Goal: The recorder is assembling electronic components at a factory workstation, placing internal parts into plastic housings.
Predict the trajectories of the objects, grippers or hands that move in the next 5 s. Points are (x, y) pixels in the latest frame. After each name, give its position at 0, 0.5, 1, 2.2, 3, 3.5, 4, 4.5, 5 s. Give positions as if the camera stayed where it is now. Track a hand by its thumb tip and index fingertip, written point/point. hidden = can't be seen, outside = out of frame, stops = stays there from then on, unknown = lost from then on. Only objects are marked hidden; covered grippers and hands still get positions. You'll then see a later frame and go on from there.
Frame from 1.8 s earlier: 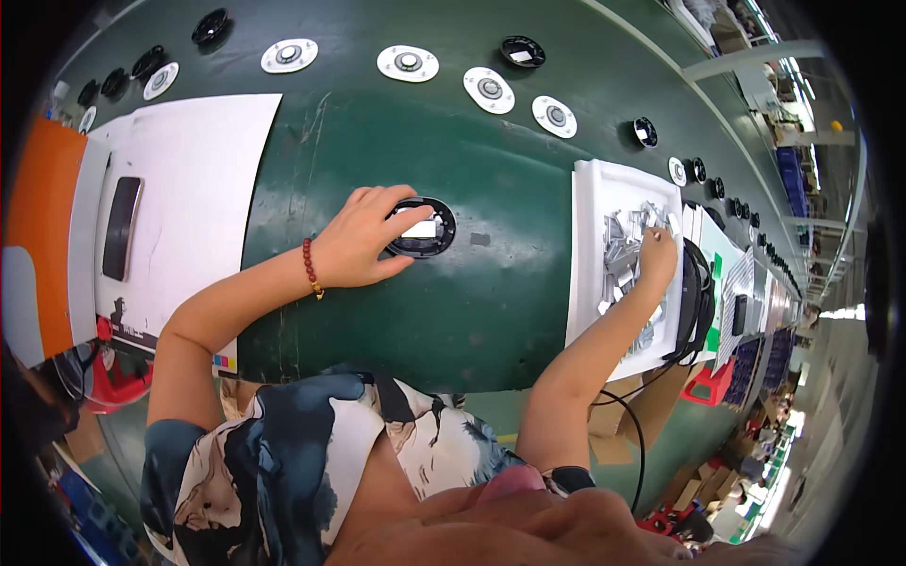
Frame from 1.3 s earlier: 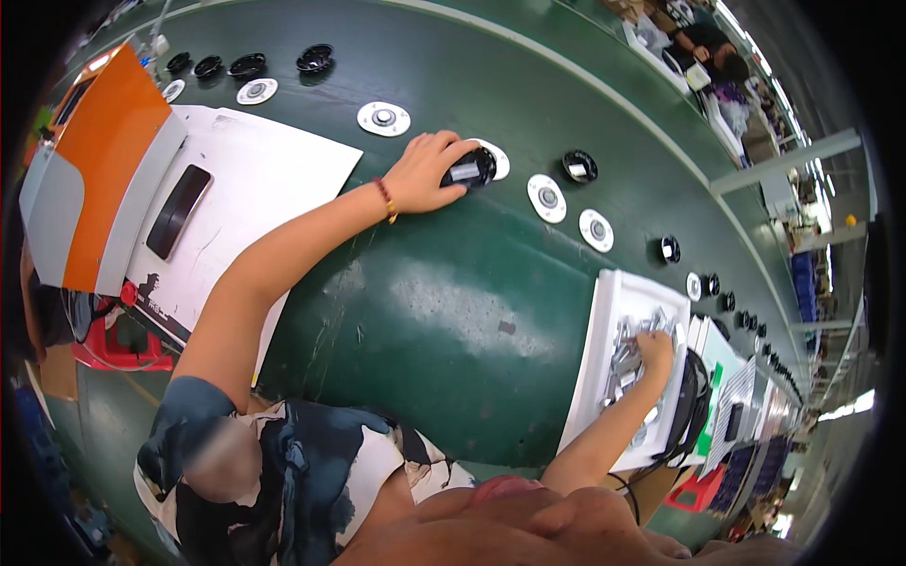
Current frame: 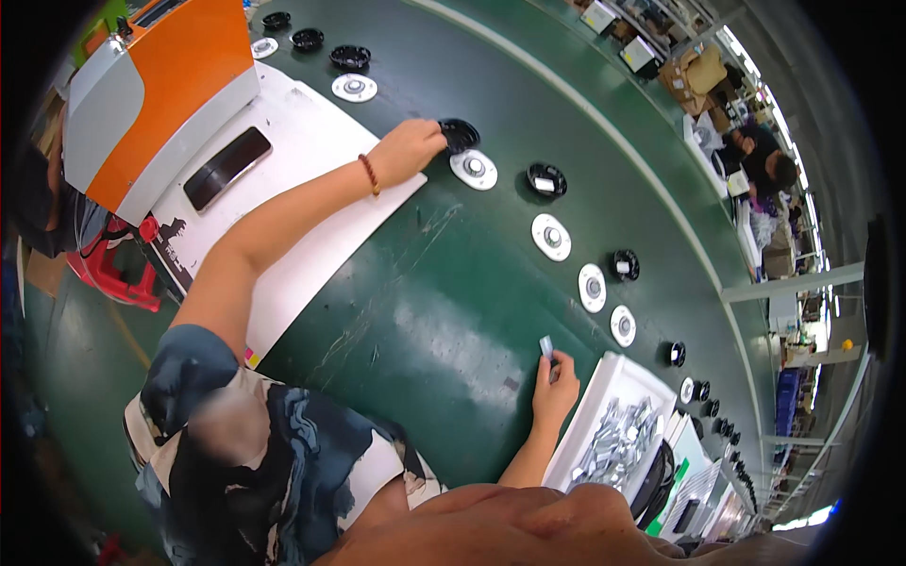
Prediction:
black round plastic housing: (457, 136) (451, 316) (453, 347) (454, 343) (455, 342) (466, 341) (532, 231) (519, 167) (524, 188)
black round plastic housing: (350, 57) (350, 57) (350, 57) (350, 57) (350, 57) (350, 57) (350, 57) (350, 57) (407, 93)
small silver metal plate: (546, 347) (549, 347) (545, 349) (457, 347) (455, 346) (460, 342) (531, 233) (516, 168) (522, 192)
left hand: (439, 152)/(441, 149) (446, 310)/(461, 299) (438, 322)/(452, 304) (427, 360)/(446, 346) (425, 362)/(446, 345) (423, 355)/(468, 328) (495, 235)/(521, 197) (517, 180)/(527, 145) (391, 99)/(399, 96)
right hand: (546, 363)/(555, 361) (546, 361)/(555, 357) (544, 359)/(552, 357) (470, 364)/(473, 351) (486, 380)/(482, 358) (652, 420)/(653, 418) (637, 415)/(637, 429) (640, 416)/(645, 428) (548, 379)/(554, 375)

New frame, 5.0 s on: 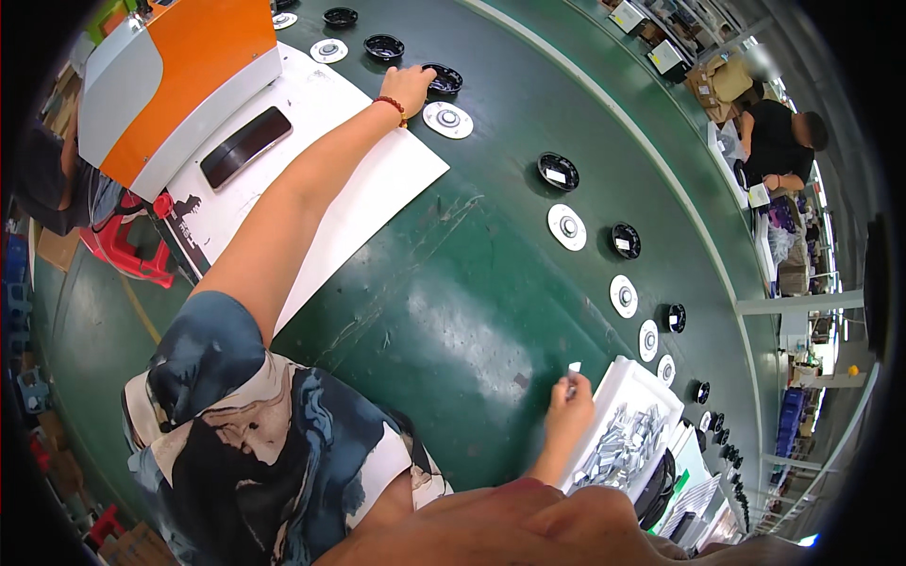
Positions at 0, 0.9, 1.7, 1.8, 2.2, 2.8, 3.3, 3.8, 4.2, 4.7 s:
black round plastic housing: (442, 79) (476, 304) (482, 329) (478, 332) (487, 326) (483, 338) stops
small silver metal plate: (573, 371) (573, 381) (525, 355) (520, 363) (519, 369) (526, 370) (478, 351) (478, 347) stops
left hand: (422, 84)/(430, 81) (456, 291)/(464, 267) (451, 325)/(457, 315) (450, 325)/(455, 317) (471, 309)/(484, 290) (458, 347)/(473, 334) (443, 357)/(451, 342) (443, 359)/(457, 346) stops
right hand: (566, 381)/(571, 378) (567, 387)/(577, 384) (523, 364)/(533, 357) (520, 372)/(532, 364) (518, 383)/(531, 376) (525, 385)/(536, 376) (486, 366)/(494, 351) (484, 361)/(493, 348) (501, 367)/(502, 352) (496, 376)/(490, 356)

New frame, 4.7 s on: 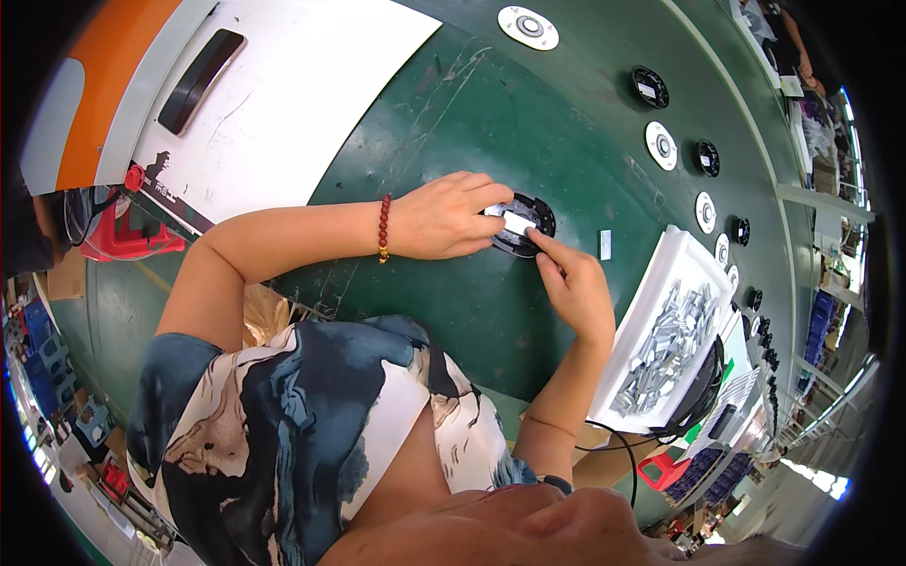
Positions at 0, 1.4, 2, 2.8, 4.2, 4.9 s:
black round plastic housing: (521, 225) (581, 2) (629, 62) stops
black round plastic housing: hidden outside outside (498, 215) (512, 209) (512, 219)
small silver metal plate: (518, 224) (574, 5) (627, 67) stops
small silver metal plate: (604, 245) (599, 238) (597, 233) (561, 221) (551, 235) (512, 219)
left hand: (480, 244)/(495, 227) (557, 32)/outside outside (460, 199)/(478, 188) (509, 198)/(527, 181) (472, 233)/(478, 224)
right hand: (543, 258)/(533, 234) (595, 252)/(608, 252) (595, 247)/(605, 246) (562, 242)/(575, 233) (552, 254)/(558, 241) (521, 236)/(532, 224)

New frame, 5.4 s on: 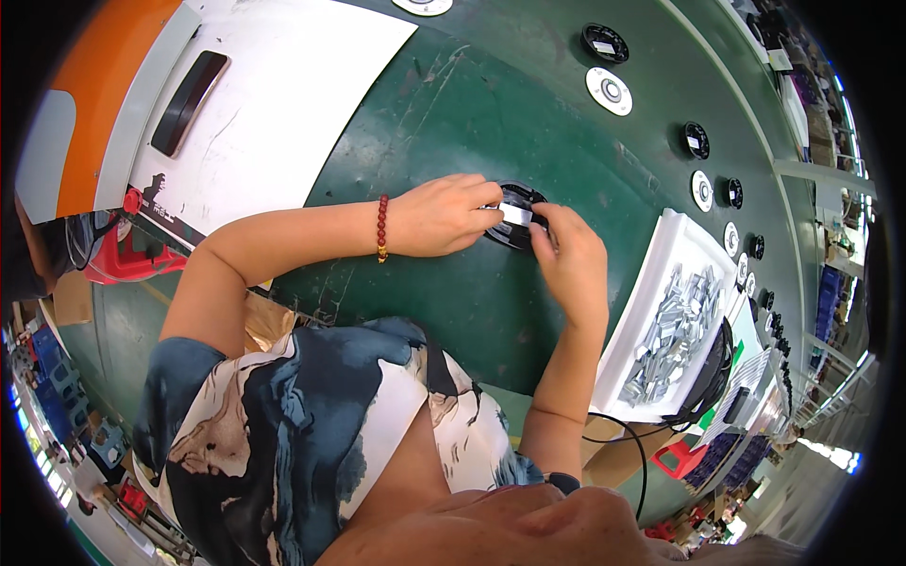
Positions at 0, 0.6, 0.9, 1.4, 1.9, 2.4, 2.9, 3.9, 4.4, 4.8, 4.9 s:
black round plastic housing: (517, 216) (516, 216) (515, 215) (515, 214) (543, 160) (559, 21) (554, 30) stops
black round plastic housing: outside outside outside outside outside outside outside (461, 214) stops
small silver metal plate: (515, 215) (512, 216) (512, 216) (513, 215) (543, 164) (558, 20) (552, 34) stops
small silver metal plate: hidden hidden hidden hidden hidden (584, 225) (563, 217) (565, 211) (525, 213) (506, 216) (498, 215)
right hand: (534, 231)/(538, 215) (543, 248)/(530, 230) (563, 249)/(556, 227) (674, 300)/(680, 305) (673, 308)/(672, 308) (595, 230)/(601, 230) (566, 233)/(575, 223) (569, 227)/(578, 218) (533, 233)/(542, 218) (515, 234)/(524, 218) (508, 232)/(517, 216)

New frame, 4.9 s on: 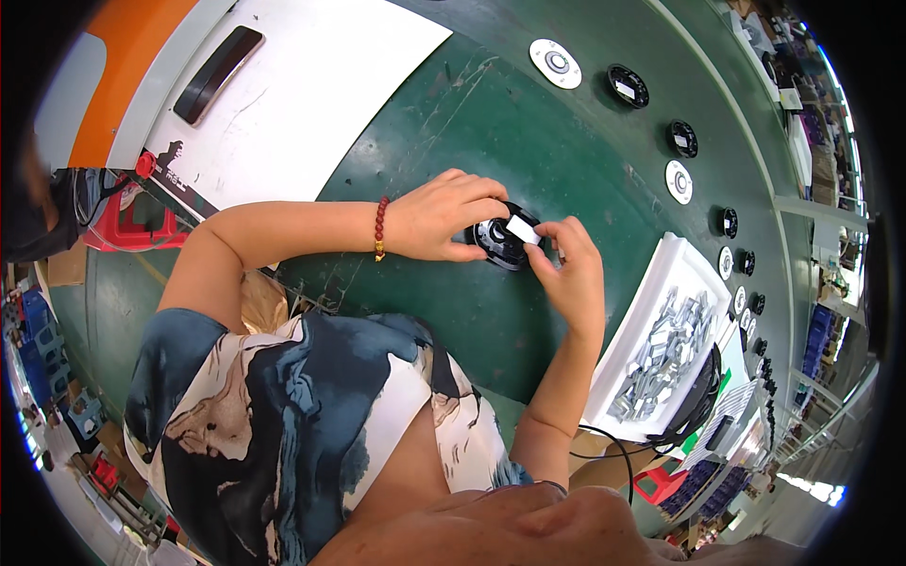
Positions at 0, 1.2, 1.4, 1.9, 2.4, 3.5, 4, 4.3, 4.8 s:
black round plastic housing: (504, 236) (512, 235) (514, 235) (519, 233) (517, 232) (525, 239) (533, 235) (589, 178) (623, 50)
small silver metal plate: (522, 231) (511, 229) (512, 231) (515, 230) (516, 230) (521, 235) (531, 233) (586, 176) (621, 49)
left hand: (474, 252)/(501, 217) (472, 258)/(487, 235) (473, 258)/(488, 234) (473, 261)/(514, 216) (473, 259)/(506, 227) (475, 261)/(500, 242) (482, 256)/(530, 225) (515, 191)/(563, 149) (591, 69)/(605, 28)
right hand: (530, 248)/(540, 234) (541, 275)/(524, 251) (539, 276)/(521, 253) (590, 275)/(593, 260) (662, 326)/(669, 328) (521, 283)/(549, 229) (539, 281)/(568, 235) (672, 312)/(673, 312) (670, 311)/(676, 315)

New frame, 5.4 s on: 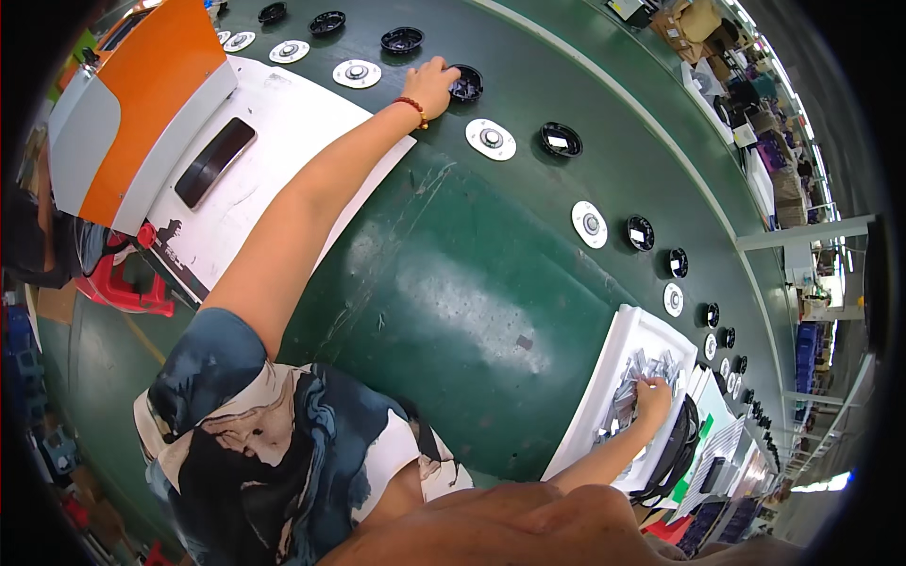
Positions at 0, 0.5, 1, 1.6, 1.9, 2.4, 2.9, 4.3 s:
black round plastic housing: (462, 83) (471, 169) (451, 278) (455, 292) (453, 290) (457, 290) (456, 289) (463, 276)
small silver metal plate: hidden (552, 331) (530, 326) (464, 295) (461, 292) (460, 293) (459, 293) (458, 279)
left hand: (443, 85)/(454, 78) (449, 194)/(454, 191) (434, 303)/(458, 269) (437, 310)/(457, 278) (437, 311)/(449, 287) (434, 313)/(440, 297) (435, 314)/(439, 297) (434, 302)/(476, 255)
right hand: (638, 383)/(645, 384) (554, 348)/(562, 338) (531, 343)/(541, 336) (475, 310)/(483, 297) (472, 305)/(480, 293) (484, 306)/(483, 292) (492, 320)/(478, 298) (661, 371)/(663, 370)

